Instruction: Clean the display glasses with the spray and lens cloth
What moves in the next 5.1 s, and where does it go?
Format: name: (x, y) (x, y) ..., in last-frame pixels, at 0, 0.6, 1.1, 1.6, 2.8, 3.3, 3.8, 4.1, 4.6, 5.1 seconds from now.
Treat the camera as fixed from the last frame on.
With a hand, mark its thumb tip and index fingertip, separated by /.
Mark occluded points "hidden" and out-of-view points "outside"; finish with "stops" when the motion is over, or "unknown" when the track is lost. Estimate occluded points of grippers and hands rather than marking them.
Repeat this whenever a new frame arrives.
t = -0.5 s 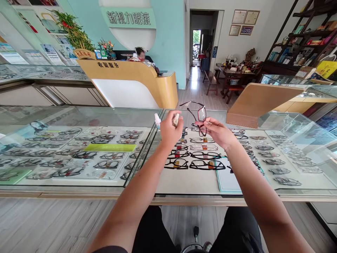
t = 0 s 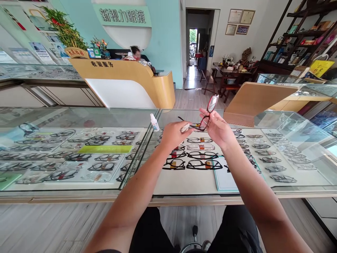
dark red-framed eyeglasses: (207, 114) (214, 111) (212, 112) (213, 112) (190, 128) (197, 122) stops
beige lens cloth: (184, 129) (168, 130) (135, 152) (134, 146) (134, 146) (134, 146) (134, 146) (134, 146) (134, 146) (141, 150)
small white spray bottle: (154, 123) (154, 123) (154, 123) (153, 123) (177, 126) (184, 129) (152, 114) (130, 118) (128, 123) (129, 124)
left hand: (195, 129)/(192, 126) (169, 117)/(168, 110) (136, 136)/(135, 131) (160, 125)/(154, 121) (183, 123)/(181, 126) (190, 130)/(186, 130) (159, 115)/(156, 112) (138, 118)/(135, 117) (136, 124)/(130, 122) (155, 137)/(147, 137)
right hand: (210, 114)/(211, 117) (216, 111)/(216, 113) (214, 112)/(214, 113) (215, 112)/(216, 115) (189, 132)/(193, 133) (198, 123)/(200, 125) stops

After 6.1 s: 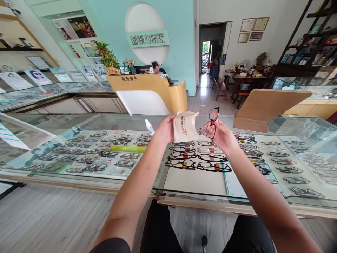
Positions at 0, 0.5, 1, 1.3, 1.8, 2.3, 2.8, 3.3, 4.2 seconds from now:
beige lens cloth: (186, 126) (197, 127) (200, 129) (202, 134) (198, 142) (196, 139) (196, 134) (196, 136) (199, 142)
left hand: (177, 115)/(183, 117) (193, 125)/(194, 123) (198, 129)/(203, 127) (201, 131)/(204, 131) (207, 141)/(205, 136) (200, 130)/(200, 131) (198, 126)/(192, 133) (200, 128)/(194, 135) (206, 135)/(199, 131)
right hand: (214, 121)/(216, 124) (219, 118)/(221, 120) (219, 117)/(220, 118) (217, 120)/(218, 122) (215, 127)/(214, 126) (215, 124)/(216, 124) (213, 122)/(214, 125) (207, 125)/(209, 128) (206, 126)/(208, 129)

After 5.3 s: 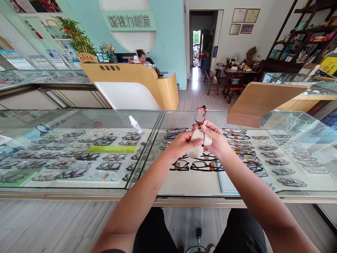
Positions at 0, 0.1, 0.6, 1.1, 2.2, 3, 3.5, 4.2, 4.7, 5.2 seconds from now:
dark red-framed eyeglasses: (200, 124) (200, 124) (199, 124) (195, 124) (197, 123) (203, 121) (194, 131) (192, 133) stops
beige lens cloth: (197, 143) (198, 143) (198, 143) (195, 141) (196, 140) (190, 143) (185, 131) (183, 130) (186, 129) (189, 128)
left hand: (205, 141)/(201, 143) (204, 141)/(200, 144) (206, 140)/(201, 141) (199, 131)/(195, 140) (201, 133)/(200, 130) (190, 125)/(195, 130) (180, 117)/(186, 121) (176, 116)/(186, 116) (185, 121)/(191, 118) (187, 122)/(191, 124)
right hand: (202, 126)/(203, 128) (203, 126)/(203, 128) (201, 126)/(203, 130) (200, 126)/(200, 132) (199, 127)/(202, 132) (205, 121)/(207, 126) (193, 132)/(196, 134) (191, 136)/(194, 137) stops

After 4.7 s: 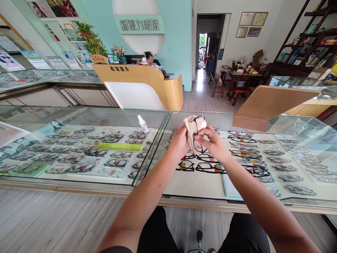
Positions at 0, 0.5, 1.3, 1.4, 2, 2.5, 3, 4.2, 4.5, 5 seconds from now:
dark red-framed eyeglasses: (197, 134) (198, 134) (202, 132) (202, 132) (203, 131) (202, 131) (203, 131) (198, 132) (199, 133) (201, 132)
beige lens cloth: (193, 130) (195, 129) (196, 132) (196, 132) (199, 138) (197, 136) (199, 139) (193, 133) (194, 133) (195, 130)
left hand: (192, 122)/(198, 119) (194, 123)/(197, 125) (197, 126)/(197, 128) (198, 126)/(197, 129) (204, 130)/(200, 133) (198, 127)/(198, 128) (204, 131)/(201, 131) (196, 125)/(195, 124) (200, 128)/(199, 125) (198, 127)/(200, 127)
right hand: (195, 136)/(198, 140) (197, 135)/(200, 139) (202, 133)/(203, 133) (202, 133)/(203, 133) (210, 129)/(210, 131) (204, 131)/(204, 132) (207, 130)/(206, 133) (200, 134)/(198, 136) (198, 135)/(198, 136) (203, 131)/(201, 136)

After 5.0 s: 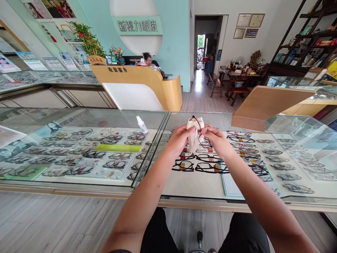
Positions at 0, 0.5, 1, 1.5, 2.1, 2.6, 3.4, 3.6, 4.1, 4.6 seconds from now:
dark red-framed eyeglasses: (200, 132) (200, 133) (199, 134) (194, 139) (199, 136) (196, 139) (197, 138) (195, 140) (207, 127) (210, 119)
beige lens cloth: (194, 131) (193, 133) (193, 131) (189, 137) (192, 134) (189, 137) (191, 135) (189, 137) (187, 136) (187, 122)
left hand: (197, 127)/(198, 128) (198, 131)/(198, 125) (200, 130)/(197, 126) (189, 123)/(192, 130) (199, 134)/(196, 128) (192, 125)/(190, 135) (198, 131)/(195, 130) (191, 125)/(192, 132) (182, 117)/(186, 123) (203, 124)/(190, 103)
right hand: (201, 131)/(200, 136) (199, 132)/(199, 137) (199, 132)/(198, 138) (195, 137)/(195, 144) (198, 135)/(198, 141) (195, 138)/(196, 143) (197, 137)/(195, 143) (194, 139)/(193, 145) (210, 124)/(208, 130) (213, 118)/(210, 127)

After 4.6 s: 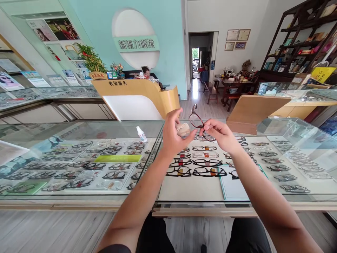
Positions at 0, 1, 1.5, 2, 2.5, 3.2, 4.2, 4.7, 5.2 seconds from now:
dark red-framed eyeglasses: (202, 126) (209, 103) (195, 91) (202, 88) (200, 87) (200, 89) stops
beige lens cloth: (183, 130) (179, 114) (168, 108) (170, 106) (169, 108) (171, 110) (173, 107) (173, 108) (173, 110)
left hand: (197, 130)/(184, 113) (202, 110)/(184, 84) (189, 101)/(163, 81) (193, 99)/(176, 81) (188, 99)/(170, 81) (189, 101)/(170, 80) (194, 100)/(175, 83) (193, 100)/(171, 82) (193, 101)/(170, 85)
right hand: (203, 125)/(202, 133) (220, 106)/(223, 96) (213, 105)/(226, 80) (215, 105)/(238, 76) (216, 102)/(230, 78) (213, 104)/(227, 85) (213, 105)/(230, 86) (212, 105)/(231, 85) (214, 105)/(226, 85)

